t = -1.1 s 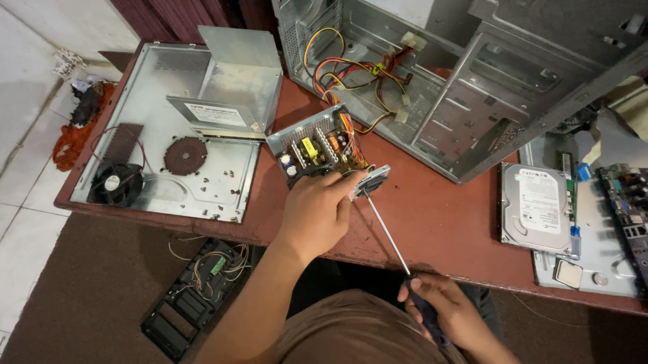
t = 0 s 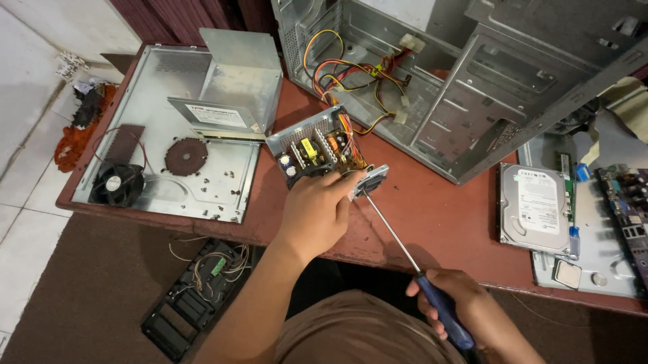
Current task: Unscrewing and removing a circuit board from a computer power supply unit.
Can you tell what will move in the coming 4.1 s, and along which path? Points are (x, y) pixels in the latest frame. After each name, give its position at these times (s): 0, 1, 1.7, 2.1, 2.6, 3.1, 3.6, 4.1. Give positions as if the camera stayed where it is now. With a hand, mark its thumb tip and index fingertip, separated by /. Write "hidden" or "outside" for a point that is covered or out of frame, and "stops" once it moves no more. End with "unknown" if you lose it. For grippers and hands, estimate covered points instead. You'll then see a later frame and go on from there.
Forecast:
blue-handled screwdriver: (418, 271) (414, 271) (418, 272) (414, 269) (407, 272) (414, 256) (383, 228) (378, 225)
right hand: (431, 267)/(409, 294) (410, 266)/(401, 283) (397, 244)/(393, 241) (387, 245)/(395, 242) (384, 233)/(379, 237) (398, 220)/(391, 227) (360, 190)/(373, 201) (357, 190)/(375, 199)

